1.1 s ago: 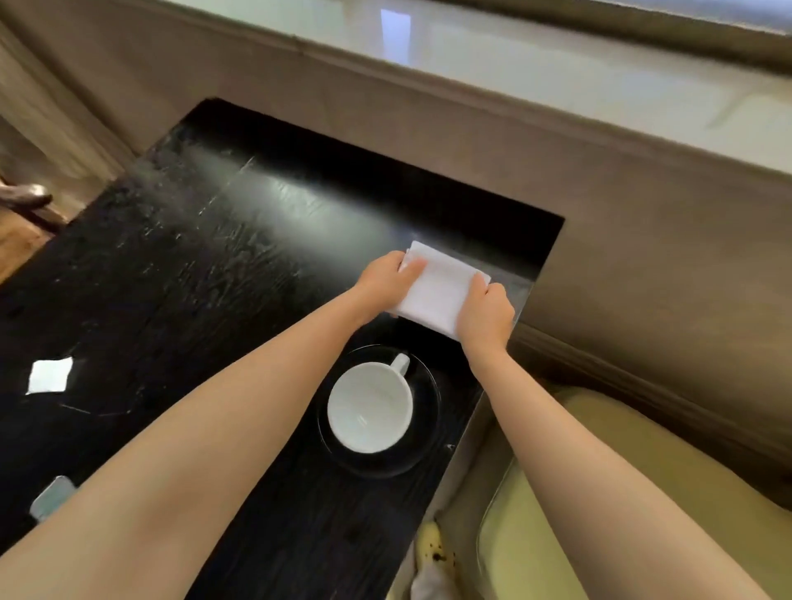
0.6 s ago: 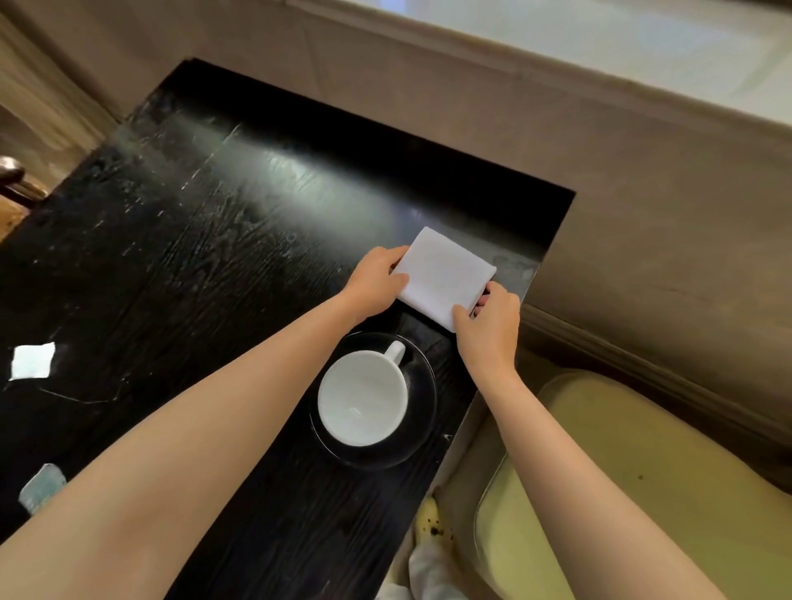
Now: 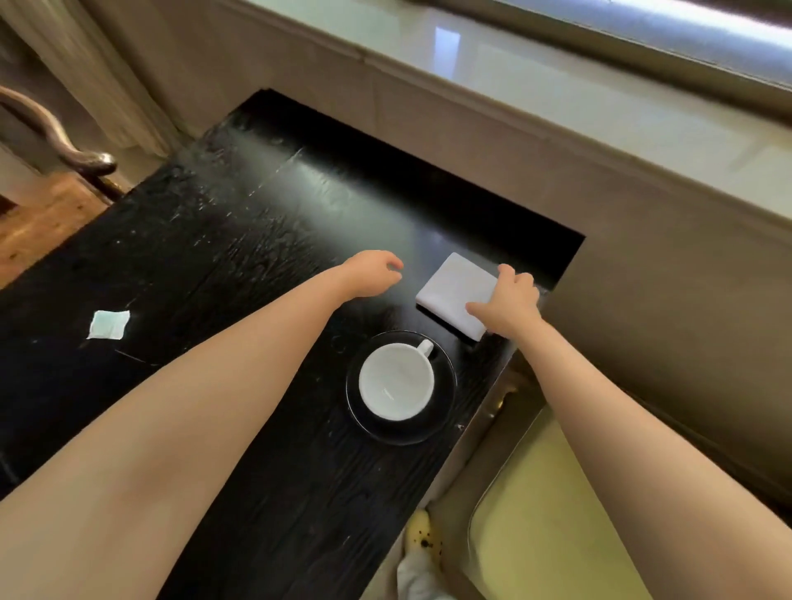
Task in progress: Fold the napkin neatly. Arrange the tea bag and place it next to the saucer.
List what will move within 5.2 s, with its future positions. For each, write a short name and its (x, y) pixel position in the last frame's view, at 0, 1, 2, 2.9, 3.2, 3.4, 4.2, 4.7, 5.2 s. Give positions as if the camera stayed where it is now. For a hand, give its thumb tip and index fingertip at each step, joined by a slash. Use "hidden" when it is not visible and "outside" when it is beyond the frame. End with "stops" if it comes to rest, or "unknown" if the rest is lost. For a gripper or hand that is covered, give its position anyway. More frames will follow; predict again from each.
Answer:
flat gray-green tea bag packet: (108, 433) (108, 433) (41, 431) (29, 457) (59, 449) (65, 457) (253, 488) (326, 487) (345, 484)
crinkled pale green tea bag packet: (109, 324) (109, 324) (109, 324) (127, 342) (80, 411) (87, 443) (261, 456) (326, 482) (346, 480)
left hand: (397, 272)/(401, 262) (71, 466)/(72, 421) (25, 426)/(44, 414) (11, 454)/(20, 445) (37, 453)/(51, 441) (54, 443)/(84, 431) (250, 467)/(260, 440) (314, 488)/(311, 472) (324, 471)/(324, 463)
right hand: (472, 302)/(504, 269) (103, 441)/(135, 406) (22, 438)/(42, 410) (136, 333)/(137, 329) (95, 408)/(85, 408) (104, 452)/(104, 452) (264, 450)/(251, 461) (312, 523)/(332, 468) (345, 506)/(358, 449)

